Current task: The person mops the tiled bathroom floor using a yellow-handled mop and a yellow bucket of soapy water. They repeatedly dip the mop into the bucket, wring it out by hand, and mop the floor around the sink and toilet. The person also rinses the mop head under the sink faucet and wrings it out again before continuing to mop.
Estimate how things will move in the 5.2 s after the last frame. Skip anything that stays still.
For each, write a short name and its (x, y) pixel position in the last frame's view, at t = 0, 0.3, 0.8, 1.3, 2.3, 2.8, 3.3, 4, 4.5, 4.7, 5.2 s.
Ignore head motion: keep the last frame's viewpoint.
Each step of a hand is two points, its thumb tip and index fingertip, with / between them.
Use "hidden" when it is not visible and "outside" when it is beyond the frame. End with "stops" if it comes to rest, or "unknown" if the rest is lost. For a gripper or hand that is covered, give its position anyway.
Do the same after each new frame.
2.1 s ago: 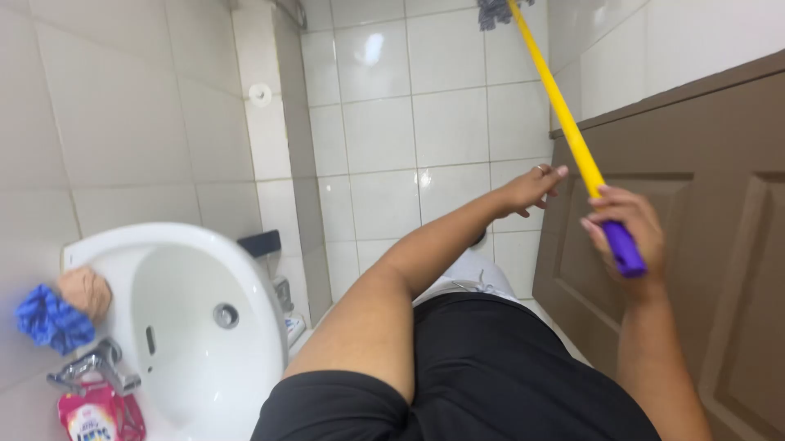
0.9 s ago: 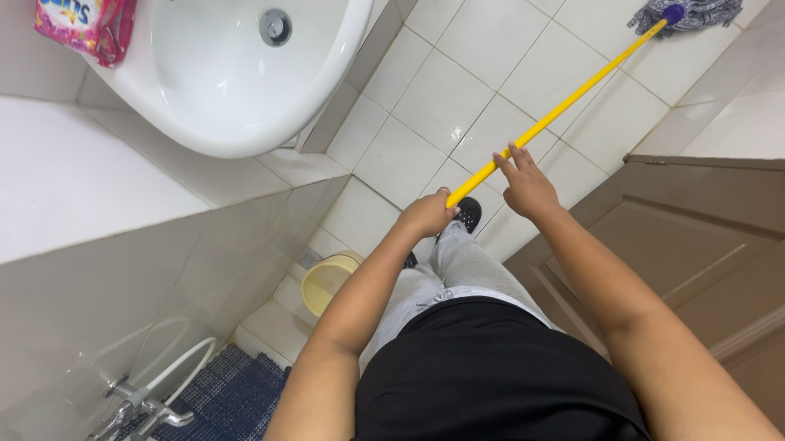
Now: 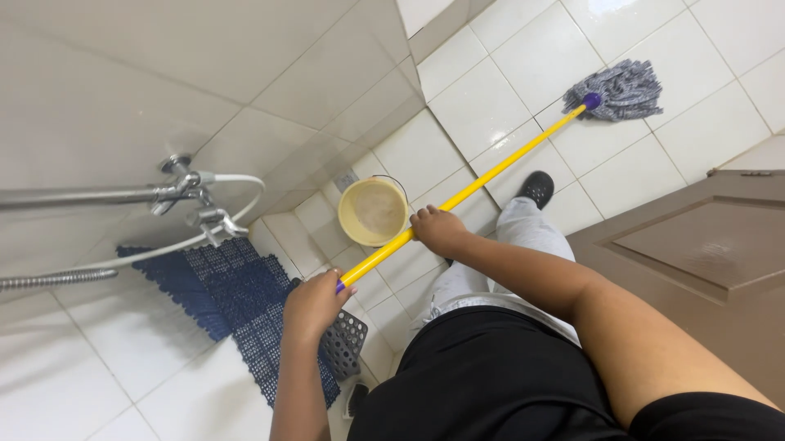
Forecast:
yellow-handled mop with gray head: (481, 181) (468, 201) (473, 191) (481, 186) (587, 186) (559, 172) (468, 182) (610, 66) (449, 189) (415, 212) (499, 104)
left hand: (357, 290)/(341, 275) (347, 322)/(337, 305) (345, 299)/(336, 282) (350, 293)/(340, 275) (454, 243)/(441, 230) (423, 256)/(411, 235) (334, 318)/(319, 300) (507, 178)/(495, 160) (327, 365)/(309, 331) (295, 403)/(282, 376) (427, 239)/(415, 218)
right hand: (416, 237)/(418, 224) (416, 262)/(413, 248) (420, 248)/(410, 230) (452, 218)/(451, 201) (523, 213)/(544, 193) (497, 195)/(504, 189) (422, 223)/(419, 217) (536, 148)/(544, 113) (389, 275)/(376, 260) (361, 308)/(351, 300) (453, 183)/(448, 165)

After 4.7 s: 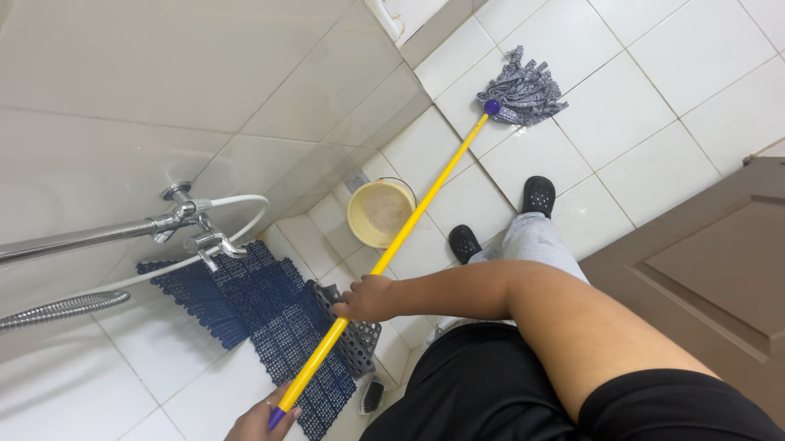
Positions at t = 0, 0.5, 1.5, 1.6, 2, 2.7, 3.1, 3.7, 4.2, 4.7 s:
yellow-handled mop with gray head: (411, 223) (491, 112) (391, 208) (389, 214) (373, 210) (464, 232) (587, 214) (536, 232) (443, 260) (369, 241)
left hand: (298, 411)/(288, 383) (418, 255)/(407, 233) (340, 406)/(322, 378) (343, 409)/(326, 382) (301, 398)/(285, 355) (299, 359)/(307, 303) (442, 291)/(444, 259) (364, 273)/(381, 241) (250, 329)/(261, 296) (203, 402)/(203, 354)
right hand: (357, 321)/(347, 313) (450, 192)/(445, 173) (365, 321)/(361, 298) (370, 320)/(370, 307) (354, 273)/(349, 260) (411, 258)/(416, 248) (525, 236)/(526, 225) (470, 230)/(484, 226) (388, 266)/(396, 256) (330, 286)/(332, 271)

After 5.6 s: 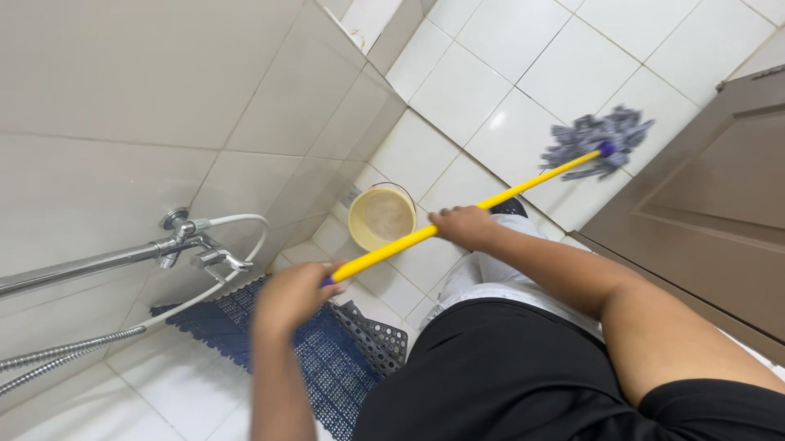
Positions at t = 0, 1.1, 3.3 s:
yellow-handled mop with gray head: (488, 203) (416, 164) (412, 94)
left hand: (342, 292)/(343, 263) (358, 359)/(342, 327) (421, 94)/(406, 89)
right hand: (437, 236)/(435, 223) (407, 226)/(396, 216) outside

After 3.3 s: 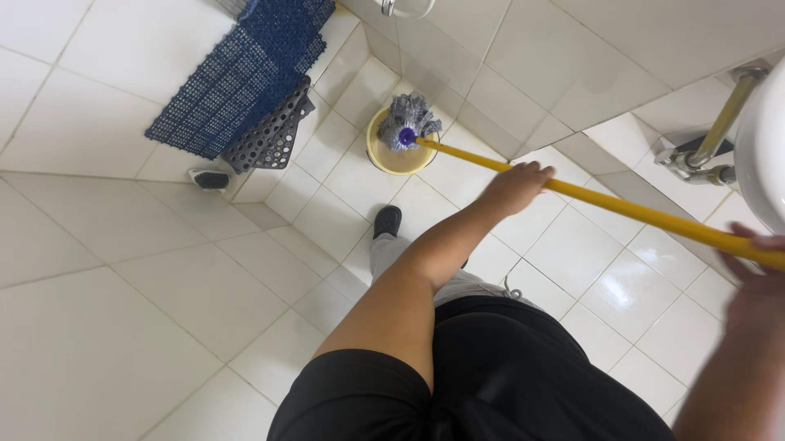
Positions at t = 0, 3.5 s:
yellow-handled mop with gray head: (552, 185) (430, 230)
left hand: (545, 189)/(549, 174) (441, 229)/(434, 224)
right hand: (771, 248)/(747, 251) (606, 265)/(604, 267)

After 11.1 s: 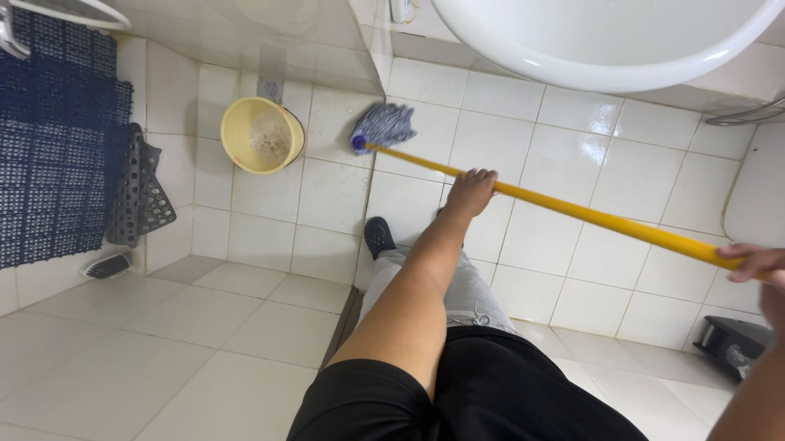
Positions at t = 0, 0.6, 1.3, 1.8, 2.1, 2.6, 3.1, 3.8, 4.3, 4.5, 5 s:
yellow-handled mop with gray head: (515, 192) (482, 232) (448, 246) (410, 238) (379, 237) (332, 220) (348, 233) (372, 230) (387, 242) (382, 242) (350, 271)
left hand: (498, 193)/(492, 178) (478, 239)/(468, 224) (353, 219)/(329, 218) (286, 207)/(294, 208) (301, 209)/(306, 212) (297, 200)/(315, 199) (185, 228)/(224, 182) (234, 195)/(259, 176) (261, 196)/(277, 181) (260, 201)/(274, 185) (238, 231)/(239, 220)
right hand: (769, 273)/(745, 279) (637, 292)/(639, 269) (505, 275)/(524, 262) (592, 282)/(610, 276) (467, 274)/(478, 260) (338, 241)/(355, 233) (371, 250)/(383, 244) (384, 239)/(399, 230) (379, 211)/(372, 201) (310, 189)/(308, 175) (212, 246)/(252, 198)

